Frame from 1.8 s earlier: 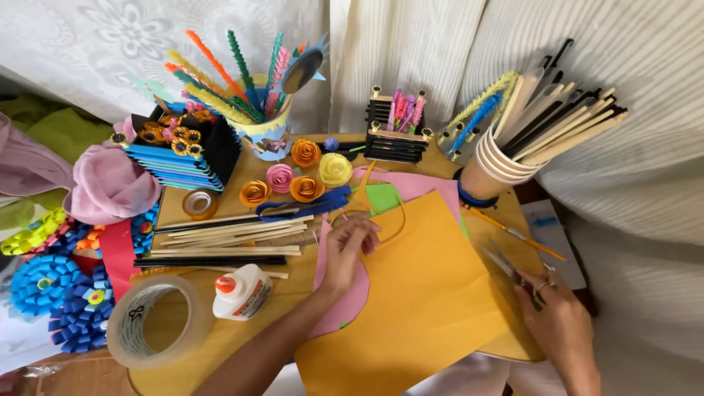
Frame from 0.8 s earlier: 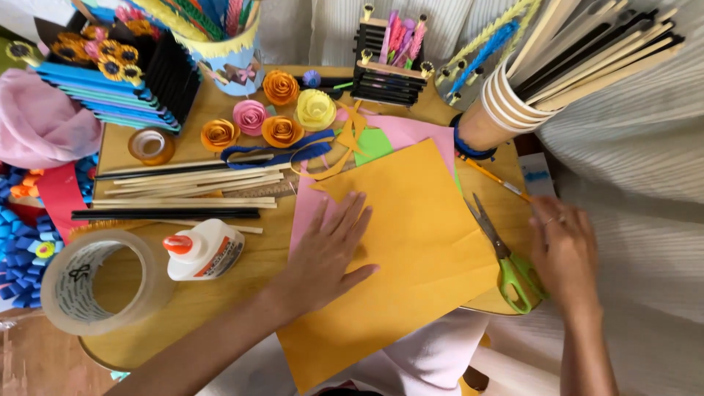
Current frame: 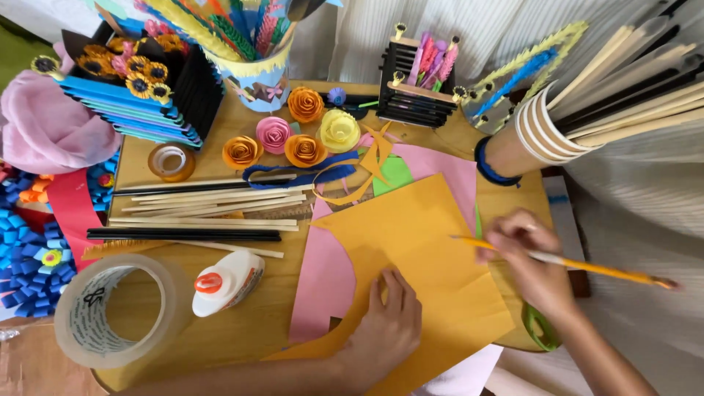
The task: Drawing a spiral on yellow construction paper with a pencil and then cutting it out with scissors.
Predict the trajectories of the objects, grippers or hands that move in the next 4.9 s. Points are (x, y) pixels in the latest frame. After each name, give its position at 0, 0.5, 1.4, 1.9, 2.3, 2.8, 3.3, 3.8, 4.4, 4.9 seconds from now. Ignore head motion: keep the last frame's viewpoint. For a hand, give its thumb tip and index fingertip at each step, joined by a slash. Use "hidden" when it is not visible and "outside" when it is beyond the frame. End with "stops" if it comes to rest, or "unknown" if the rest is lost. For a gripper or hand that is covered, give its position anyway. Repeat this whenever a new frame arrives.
yellow pencil: (567, 262) (493, 196) (496, 186) (486, 184) (485, 186) (474, 184) (470, 185) (476, 194) (492, 190) (493, 177)
left hand: (394, 308)/(401, 284) (405, 314)/(416, 282) (408, 309)/(413, 281) stops
right hand: (491, 237)/(506, 249) (410, 199)/(443, 215) (409, 197)/(444, 211) (409, 199)/(438, 209) (411, 202)/(438, 210) (400, 199)/(428, 208) (395, 204)/(424, 215) (402, 213)/(433, 221) (418, 207)/(446, 217) (419, 197)/(447, 206)

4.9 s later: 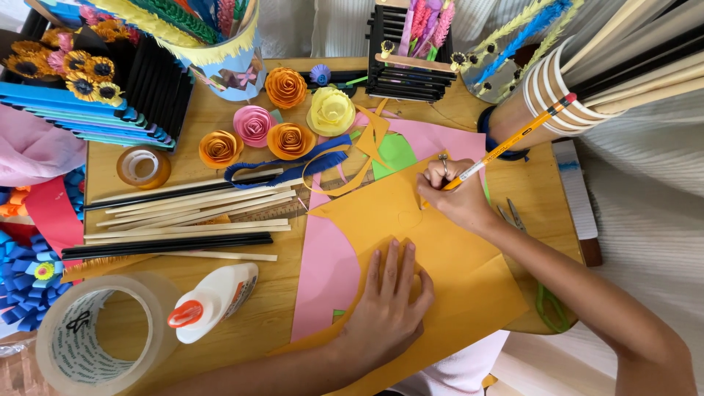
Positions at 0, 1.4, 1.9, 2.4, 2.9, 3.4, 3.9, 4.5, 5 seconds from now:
yellow pencil: (499, 151) (471, 137) (459, 141) (453, 150) (450, 161) (450, 169) (459, 180) (477, 186) (493, 185)
right hand: (419, 181)/(450, 189) (395, 171)/(426, 178) (387, 174)/(417, 183) (379, 185)/(411, 192) (376, 197)/(412, 201) (377, 204)/(412, 208) (386, 210)/(420, 218) (399, 215)/(434, 222) (412, 214)/(448, 222)

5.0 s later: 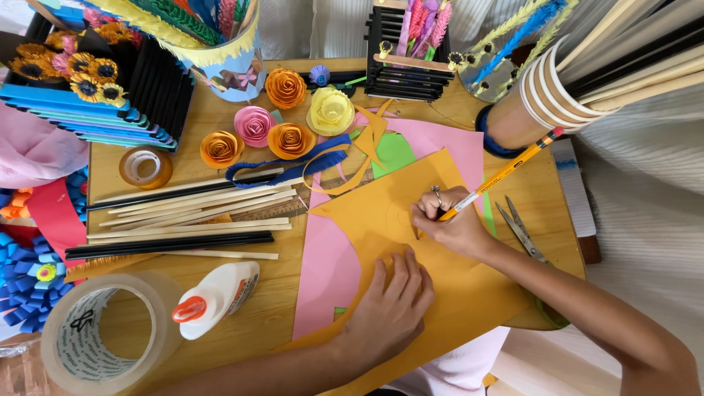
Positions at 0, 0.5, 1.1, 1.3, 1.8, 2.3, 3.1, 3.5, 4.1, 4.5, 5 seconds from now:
yellow pencil: (491, 181) (506, 178) (516, 162) (516, 156) (511, 139) (497, 126) (472, 121) (457, 124) (438, 132) (431, 147) (431, 166)
right hand: (411, 212)/(447, 218) (425, 205)/(459, 212) (435, 189)/(467, 198) (433, 186)/(466, 192) (431, 171)/(461, 180) (418, 162)/(449, 166) (397, 160)/(429, 164) (387, 162)/(417, 169) (369, 172)/(400, 177) (364, 188)/(395, 189) (364, 203)/(396, 207)

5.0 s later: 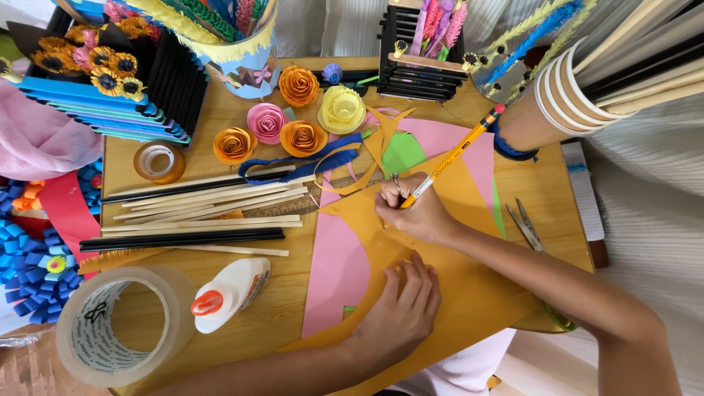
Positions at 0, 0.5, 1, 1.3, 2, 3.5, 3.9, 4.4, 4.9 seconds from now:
yellow construction paper sheet: (442, 264) (443, 265) (443, 268) (442, 267) (444, 261) (437, 271) (436, 276) (433, 256) (434, 251)
yellow pencil: (444, 166) (452, 182) (470, 194) (487, 196) (523, 190) (563, 275) (613, 285) (603, 273) (577, 253)
left hand: (428, 301)/(430, 267) (428, 302)/(430, 267) (428, 301)/(429, 267) (428, 299)/(428, 268) (429, 300)/(430, 268) (414, 304)/(433, 272) (470, 366)/(482, 338) (461, 323)/(466, 279) (456, 314)/(457, 269)
right hand: (375, 202)/(408, 207) (380, 215)/(415, 222) (397, 221)/(432, 229) (411, 222)/(447, 230) (439, 214)/(477, 221) (609, 305)/(592, 282) (593, 291)/(587, 268) (542, 265)/(572, 263) (526, 245)/(539, 248)

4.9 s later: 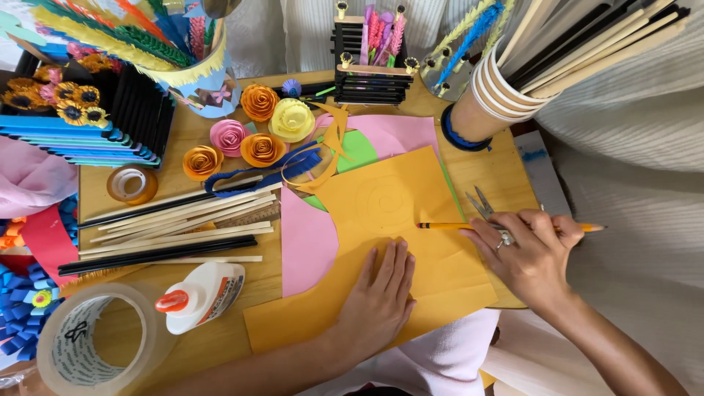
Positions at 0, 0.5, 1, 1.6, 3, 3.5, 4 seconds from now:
yellow construction paper sheet: (389, 242) (389, 244) (389, 242) (388, 239) (474, 188) (367, 214) (381, 230)
yellow pencil: (508, 227) (494, 218) (483, 224) (483, 210) outside (593, 233) (540, 239)
left hand: (416, 300)/(412, 256) (415, 299)/(412, 257) (415, 299)/(411, 257) (414, 299)/(410, 257) (332, 278)/(320, 212) (321, 247)/(331, 225) (399, 330)/(388, 280)
right hand: (465, 225)/(476, 226) (452, 223)/(467, 222) (441, 226)/(455, 225) (445, 222)/(453, 216) outside (537, 247)/(493, 224) (473, 275)/(500, 289)

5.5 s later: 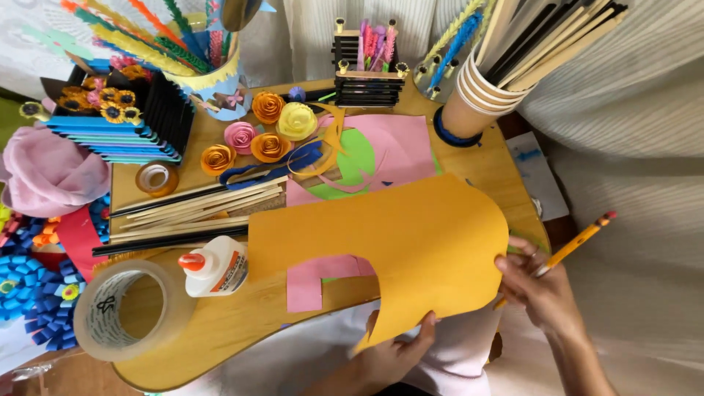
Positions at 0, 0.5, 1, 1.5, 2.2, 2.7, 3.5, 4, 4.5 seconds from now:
yellow construction paper sheet: (407, 242) (434, 196) (371, 199) (358, 196) (357, 197) stops
yellow pencil: (558, 256) (631, 232) (471, 228) (492, 209) (471, 171) (470, 191) (467, 172) (464, 172) (448, 179)
left hand: (434, 320)/(429, 311) (385, 302)/(375, 262) (354, 299)/(355, 279) (381, 292)/(372, 259) (423, 295)/(417, 264) (421, 296)/(418, 264) stops
right hand: (501, 264)/(500, 241) (547, 211)/(552, 219) (486, 236)/(473, 196) (456, 206)/(440, 207) (397, 194)/(426, 202) (386, 202)/(406, 201) (400, 196)/(427, 203) (398, 198)/(425, 203) (384, 206)/(412, 209)

